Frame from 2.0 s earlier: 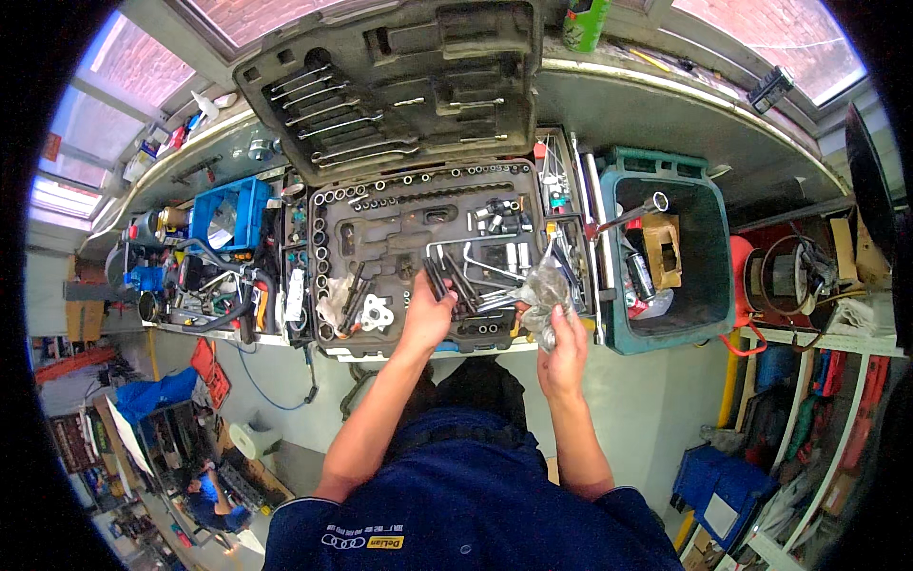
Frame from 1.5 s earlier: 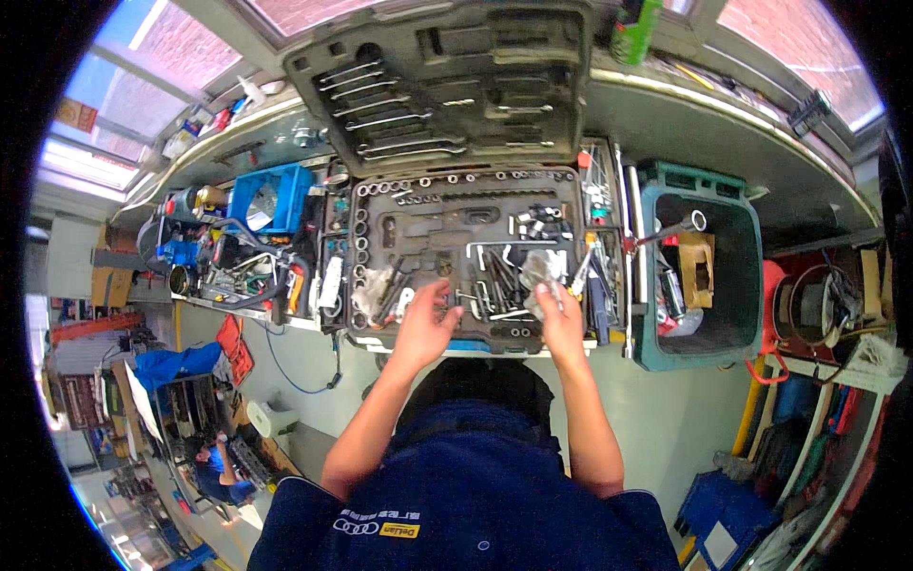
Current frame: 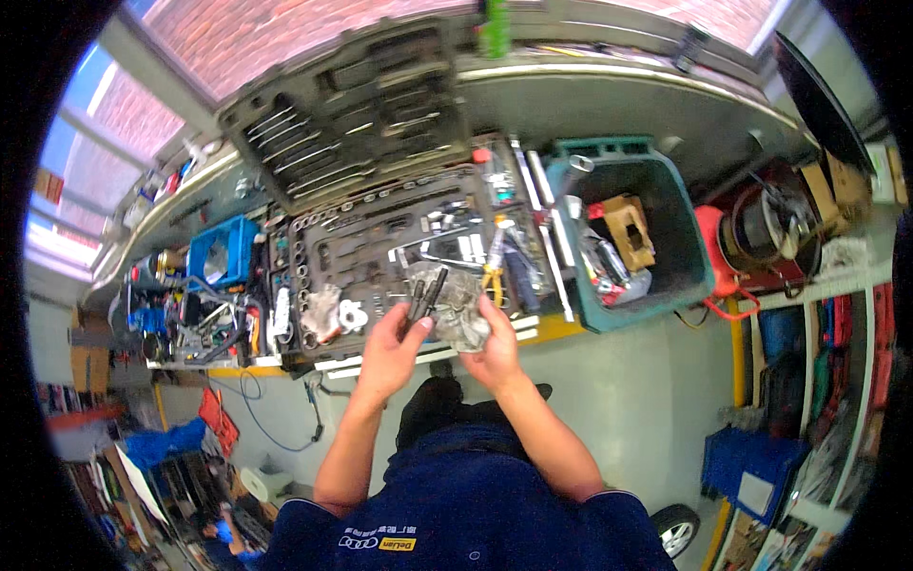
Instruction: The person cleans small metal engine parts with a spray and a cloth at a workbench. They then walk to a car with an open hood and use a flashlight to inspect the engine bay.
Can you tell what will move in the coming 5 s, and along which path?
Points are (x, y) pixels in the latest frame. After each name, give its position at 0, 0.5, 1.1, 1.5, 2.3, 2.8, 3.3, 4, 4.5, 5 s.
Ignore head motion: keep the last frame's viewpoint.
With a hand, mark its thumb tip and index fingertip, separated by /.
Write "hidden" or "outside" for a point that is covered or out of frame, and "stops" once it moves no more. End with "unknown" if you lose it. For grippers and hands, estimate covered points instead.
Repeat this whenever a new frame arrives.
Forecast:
dirty grey-white cloth: (456, 307) (638, 331) (643, 320) (673, 276) (675, 245) (676, 247) (662, 252) (660, 249) (643, 240) (685, 236)
bunch of long dark bolts: (424, 300) (620, 331) (657, 288) (688, 250) (682, 235) (680, 218) (675, 234) (683, 242) (726, 197) (714, 208)
left hand: (427, 322)/(421, 317) (593, 305)/(605, 319) (639, 260)/(645, 281) (677, 266)/(670, 262) (672, 237)/(673, 234) (675, 242)/(668, 244) (646, 236)/(653, 228) (636, 238)/(655, 229) (613, 229)/(633, 215) (666, 217)/(681, 200)
right hand: (477, 302)/(460, 289) (636, 338)/(633, 321) (661, 310)/(655, 306) (674, 269)/(662, 263) (679, 227)/(668, 227) (690, 218)/(674, 227) (679, 237)/(668, 225) (682, 226)/(674, 228) (723, 191)/(712, 192) (709, 204)/(697, 201)

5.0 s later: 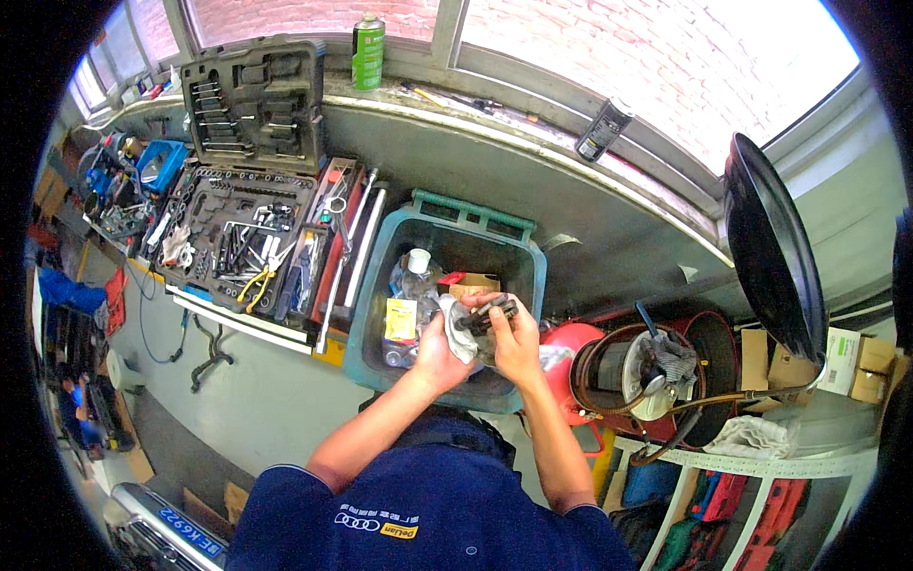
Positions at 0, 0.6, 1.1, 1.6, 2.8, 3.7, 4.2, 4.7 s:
dirty grey-white cloth: (461, 331) (449, 336) (444, 331) (425, 326) (433, 335) (387, 298) (408, 297) (431, 301)
bunch of long dark bolts: (488, 313) (490, 307) (488, 308) (481, 314) (453, 310) (416, 308) (431, 312) (449, 323)
black spray can: (603, 130) (603, 130) (603, 130) (603, 130) (603, 130) (612, 128) (493, 367) (477, 375)
left hand: (447, 301)/(475, 291) (430, 302)/(474, 292) (433, 309)/(441, 288) (391, 302)/(423, 297) (413, 297)/(430, 304) (387, 291)/(391, 303) (413, 292)/(407, 296) (440, 303)/(429, 301)
right hand: (491, 307)/(479, 297) (499, 295)/(491, 283) (504, 293)/(497, 283) (501, 301)/(495, 292) (463, 297)/(458, 290) (595, 122)/(630, 113) (477, 375)/(503, 342) (466, 391)/(485, 357)

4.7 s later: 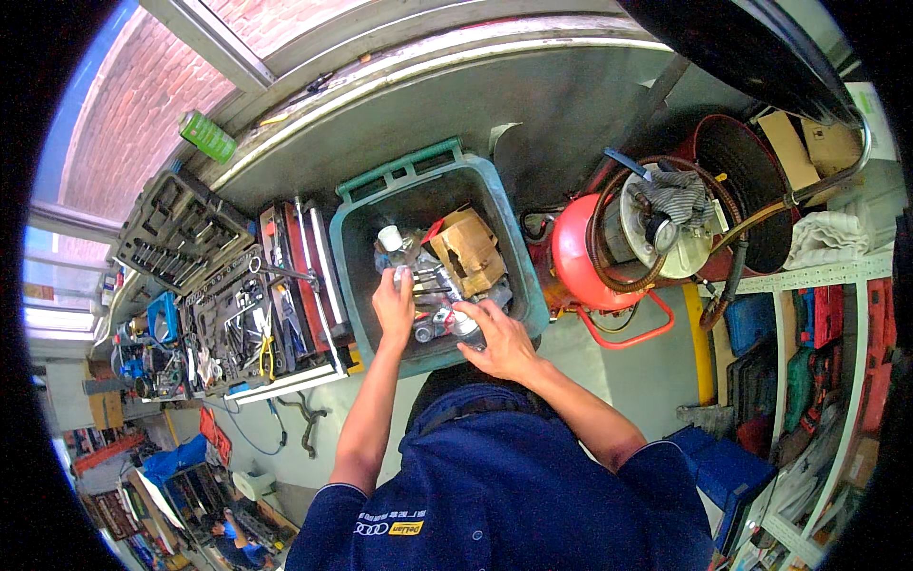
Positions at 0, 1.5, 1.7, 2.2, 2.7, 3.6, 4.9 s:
dirty grey-white cloth: (401, 276) (404, 274) (402, 276) (401, 274) (398, 275) (397, 264) (396, 304)
bunch of long dark bolts: (429, 284) (433, 288) (430, 288) (428, 281) (426, 285) (421, 279) (416, 307)
black spray can: (466, 324) (477, 303) (482, 305) (469, 315) (468, 302) (469, 317) (452, 2)
left hand: (407, 272)/(401, 276) (411, 269)/(405, 270) (409, 271)/(403, 272) (408, 270)/(402, 270) (400, 269)/(402, 274) (402, 260)/(396, 266) (404, 297)/(394, 300)
right hand: (463, 346)/(458, 305) (468, 321)/(471, 276) (472, 322)/(475, 280) (462, 331)/(462, 290) (461, 321)/(465, 278) (462, 337)/(462, 296) (441, 9)/outside

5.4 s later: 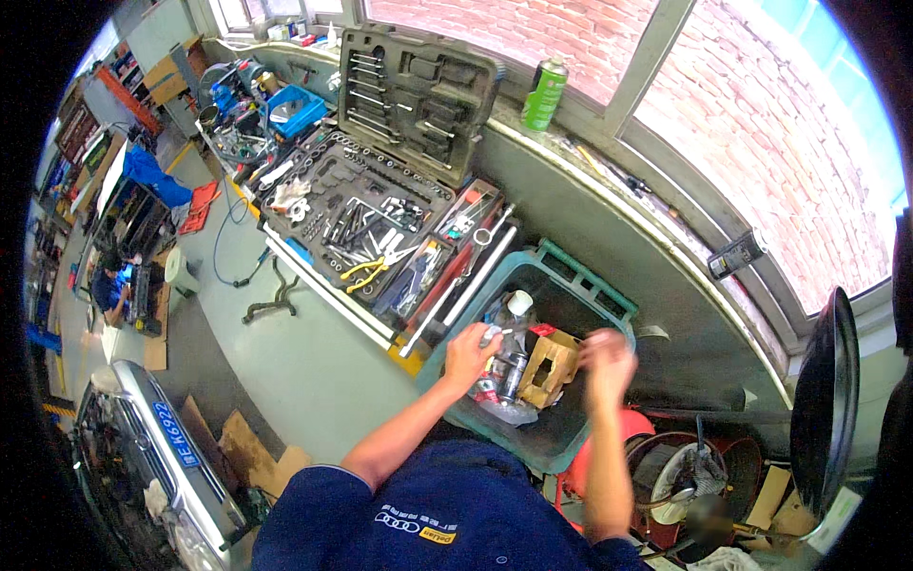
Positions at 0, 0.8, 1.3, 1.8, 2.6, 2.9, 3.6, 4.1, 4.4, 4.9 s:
dirty grey-white cloth: (489, 335) (516, 377) (531, 376) (528, 361) (384, 399) (305, 424) (234, 424) (266, 444) (266, 441) (277, 433)
bunch of long dark bolts: (502, 351) (527, 402) (517, 396) (520, 382) (395, 409) (316, 434) (216, 428) (249, 440) (240, 421) (254, 411)
left hand: (500, 338)/(491, 333) (516, 376)/(516, 364) (541, 377)/(539, 374) (518, 335)/(532, 344) (377, 400)/(391, 378) (304, 422)/(303, 404) (233, 434)/(226, 414) (267, 448)/(260, 431) (252, 432)/(253, 427) (266, 423)/(261, 412)
right hand: (602, 335)/(599, 337) (534, 390)/(529, 385) (511, 391)/(513, 373) (534, 393)/(562, 378) (389, 428)/(404, 382) (315, 460)/(307, 410) (250, 455)/(237, 424) (244, 384)/(230, 393) (261, 418)/(263, 413) (267, 429)/(262, 425)

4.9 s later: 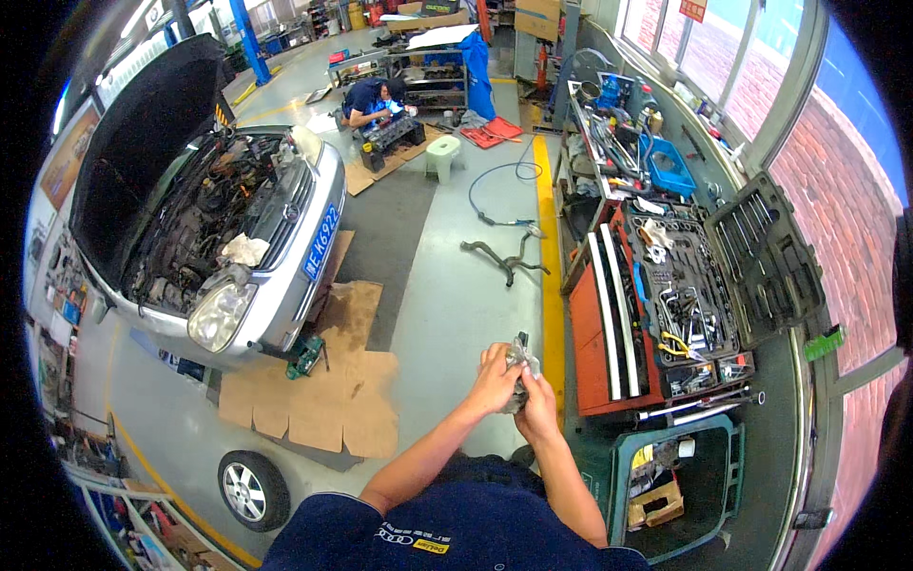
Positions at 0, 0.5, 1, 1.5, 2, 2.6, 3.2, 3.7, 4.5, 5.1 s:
dirty grey-white cloth: (519, 378) (524, 379) (506, 381) (512, 383) (512, 387) (501, 389) (532, 391) (542, 390) (537, 394) (510, 394)
bunch of long dark bolts: (521, 344) (517, 351) (515, 349) (516, 351) (507, 378) (497, 409) (523, 403) (531, 404) (520, 399) hidden
left hand: (517, 362)/(515, 348) (524, 361)/(522, 366) (487, 339)/(496, 339) (501, 356)/(502, 342) (519, 356)/(523, 358) (492, 349)/(500, 347) (509, 379)/(513, 370) (517, 391)/(535, 394) (533, 404)/(536, 390) (521, 404)/(524, 396)
right hand: (526, 370)/(515, 361) (530, 366)/(515, 371) (511, 380)/(506, 365) (513, 385)/(511, 367) (514, 385)/(506, 376) (499, 369)/(489, 373) (553, 358)/(536, 373) (562, 352)/(542, 370) (557, 350)/(534, 373) (519, 356)/(490, 368)

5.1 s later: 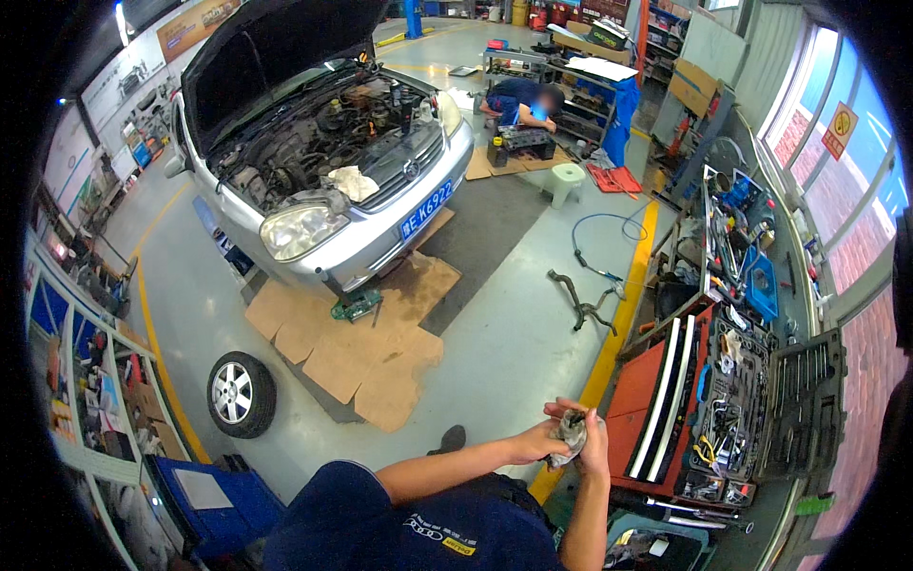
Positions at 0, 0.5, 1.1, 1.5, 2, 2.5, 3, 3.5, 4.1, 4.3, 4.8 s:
dirty grey-white cloth: (568, 435) (583, 442) (575, 440) (576, 439) (599, 429) (658, 400) (708, 416) (724, 388) (718, 357) (705, 359) (720, 362)
left hand: (571, 448)/(575, 441) (580, 463)/(578, 451) (573, 453)/(575, 442) (572, 448)/(566, 445) (591, 441)/(603, 428) (643, 408)/(652, 395) (711, 407)/(732, 410) (742, 366)/(744, 386) (723, 338)/(731, 354) (710, 341)/(716, 355) (721, 353)/(727, 357)
right hand: (597, 406)/(562, 405) (595, 416)/(604, 402) (597, 396)/(596, 409) (621, 396)/(603, 411) (616, 428)/(628, 416) (667, 413)/(680, 399) (709, 426)/(706, 409) (723, 432)/(724, 418) (751, 442)/(738, 441) (740, 429)/(730, 437) (724, 426)/(723, 443)

